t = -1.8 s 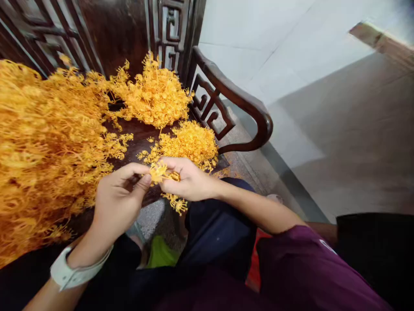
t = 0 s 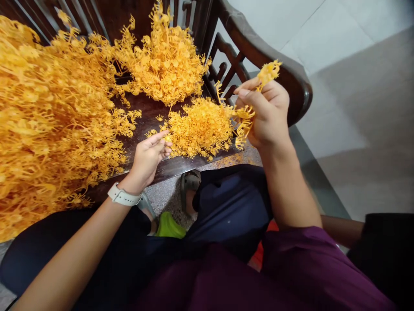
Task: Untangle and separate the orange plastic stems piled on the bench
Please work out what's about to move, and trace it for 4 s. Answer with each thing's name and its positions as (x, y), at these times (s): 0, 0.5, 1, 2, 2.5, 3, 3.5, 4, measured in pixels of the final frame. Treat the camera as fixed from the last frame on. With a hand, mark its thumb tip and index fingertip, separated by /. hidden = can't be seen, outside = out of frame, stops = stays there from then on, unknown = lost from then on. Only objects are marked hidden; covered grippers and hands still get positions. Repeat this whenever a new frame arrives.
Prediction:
orange plastic flower sprig: (249, 108) (250, 103) (198, 147) (188, 116) (198, 109) (210, 101) (223, 93) (249, 77)
left hand: (169, 141)/(170, 132) (193, 140)/(193, 121) (205, 165)/(192, 135) (175, 163)/(178, 169) (179, 195)/(174, 190) (164, 193)/(158, 190) (167, 202)/(162, 198) (207, 175)/(209, 173)
right hand: (239, 82)/(237, 91) (235, 80)/(232, 94) (192, 108)/(176, 121) (196, 110)/(199, 106) unknown

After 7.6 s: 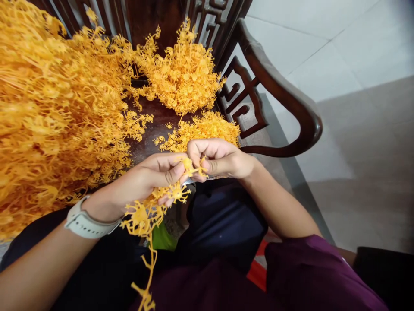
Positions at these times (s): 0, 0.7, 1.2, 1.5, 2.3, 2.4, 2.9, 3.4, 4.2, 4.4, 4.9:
orange plastic flower sprig: (155, 207) (149, 212) (164, 189) (175, 173) (181, 171) (176, 182) (168, 183) (163, 201) (160, 180) (159, 186) (168, 176)
small orange plastic floret: hidden (209, 168) (218, 126) hidden hidden hidden hidden hidden hidden hidden hidden
left hand: (200, 170)/(189, 182) (189, 171)/(173, 184) (187, 154)/(182, 160) (187, 154)/(182, 160) (190, 157)/(183, 168) (194, 163)/(188, 171) (193, 159)/(191, 159) (199, 185)/(177, 198) (183, 145)/(180, 151) (187, 149)/(182, 153) (185, 151)/(182, 151)
right hand: (199, 171)/(201, 170) (206, 166)/(206, 166) (217, 128)/(210, 126) (219, 135)/(212, 131) (193, 147)/(196, 148) (194, 147)/(196, 150) (194, 140)/(197, 143) (196, 165)/(194, 169) (222, 129)/(214, 126) (225, 131)/(216, 125) (189, 156)/(193, 153)

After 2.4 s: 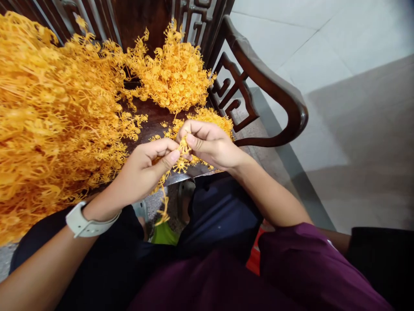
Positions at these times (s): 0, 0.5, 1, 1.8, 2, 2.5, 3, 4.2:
orange plastic flower sprig: (169, 173) (162, 175) (156, 189) (154, 172) (154, 177) (162, 168) (158, 173) (169, 186)
left hand: (185, 154)/(181, 163) (184, 151)/(183, 152) (190, 173)/(170, 186) (173, 138)/(172, 145) (178, 142)/(174, 146) (176, 143)/(174, 145) (180, 144)/(172, 145) (183, 168)/(175, 174)
right hand: (183, 138)/(186, 143) (182, 132)/(187, 136) (184, 153)/(185, 159) (215, 123)/(207, 122) (217, 125)/(209, 120) (180, 148)/(184, 145) (176, 137)/(181, 139) (190, 160)/(191, 160)

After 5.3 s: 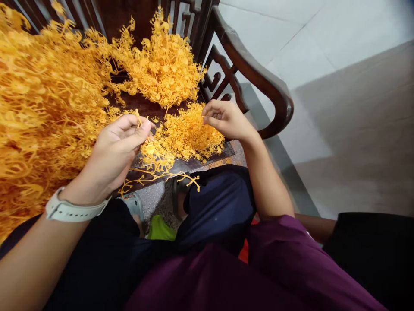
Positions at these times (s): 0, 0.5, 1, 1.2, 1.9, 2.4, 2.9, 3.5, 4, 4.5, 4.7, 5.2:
orange plastic flower sprig: (155, 159) (152, 153) (151, 150) (152, 146) (156, 164) (155, 178) (155, 183) (145, 151) (154, 144) (142, 160) (127, 146) (125, 117)
small orange plastic floret: hidden hidden hidden hidden hidden hidden (187, 129) (205, 107) hidden hidden hidden hidden
small orange plastic floret: hidden hidden hidden hidden hidden hidden hidden hidden hidden hidden (179, 123) (201, 113)
left hand: (152, 126)/(152, 127) (153, 124)/(149, 128) (149, 123)/(144, 128) (147, 118)/(139, 127) (172, 143)/(163, 144) (176, 161)/(164, 175) (171, 159)/(167, 175) (145, 120)/(145, 128) (167, 131)/(158, 132) (148, 137)/(140, 150) (123, 111)/(121, 122) (124, 98)/(123, 105)
right hand: (205, 121)/(204, 118) (207, 120)/(205, 119) (200, 115)/(201, 117) (177, 130)/(177, 137) (165, 139)/(168, 133) (167, 147)/(171, 150) (184, 123)/(183, 129) (202, 110)/(203, 108) (155, 128)/(166, 127) (165, 144)/(169, 142) (178, 126)/(180, 124) (198, 115)/(203, 117)

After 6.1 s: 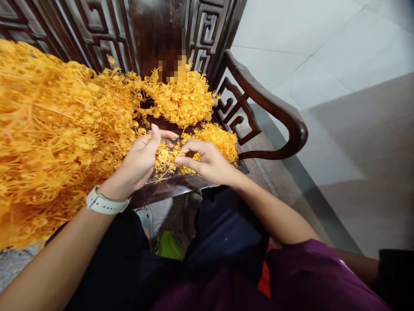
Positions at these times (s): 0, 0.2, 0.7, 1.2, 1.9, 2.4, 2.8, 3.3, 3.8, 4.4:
orange plastic flower sprig: (163, 159) (168, 158) (182, 162) (179, 167) (185, 155) (187, 154) (188, 156) (188, 159) (193, 157) (187, 168)
left hand: (165, 122)/(176, 138) (167, 125)/(172, 143) (190, 154)/(177, 144) (177, 142)/(171, 141) (187, 158)/(183, 132) (191, 157)/(181, 143) (191, 161)/(179, 140) (180, 159)/(181, 142) (190, 166)/(185, 170) (198, 164)/(187, 163)
right hand: (173, 163)/(182, 164) (182, 155)/(191, 156) (187, 159)/(199, 155) (184, 168)/(191, 158) (185, 156)/(187, 148) (185, 149)/(186, 155) (189, 142)/(191, 162) (199, 127)/(185, 147) (192, 141)/(198, 150) (190, 161)/(191, 150)

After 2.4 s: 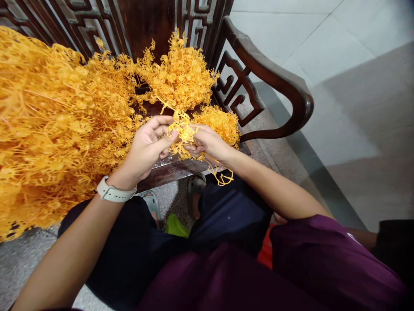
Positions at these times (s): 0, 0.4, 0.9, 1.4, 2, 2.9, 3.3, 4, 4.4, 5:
orange plastic flower sprig: (182, 134) (183, 135) (184, 140) (188, 137) (182, 148) (166, 164) (163, 150) (171, 159) (175, 164) (178, 161)
small orange plastic floret: hidden hidden hidden hidden hidden (201, 154) (220, 110) hidden hidden hidden
left hand: (184, 135)/(175, 123) (184, 140)/(172, 120) (174, 139)/(175, 122) (187, 147)/(182, 152) (193, 144)/(183, 144) (179, 141)/(165, 153) (172, 127)/(165, 134) (181, 145)/(175, 154) (187, 133)/(180, 161) (184, 135)/(176, 162)
right hand: (178, 128)/(181, 136) (182, 121)/(187, 143) (192, 105)/(181, 129) (185, 120)/(193, 130) (183, 139)/(186, 130) (195, 155)/(200, 142) (215, 112)/(217, 109) (181, 141)/(182, 138) (184, 116)/(192, 117) (186, 98)/(196, 105)

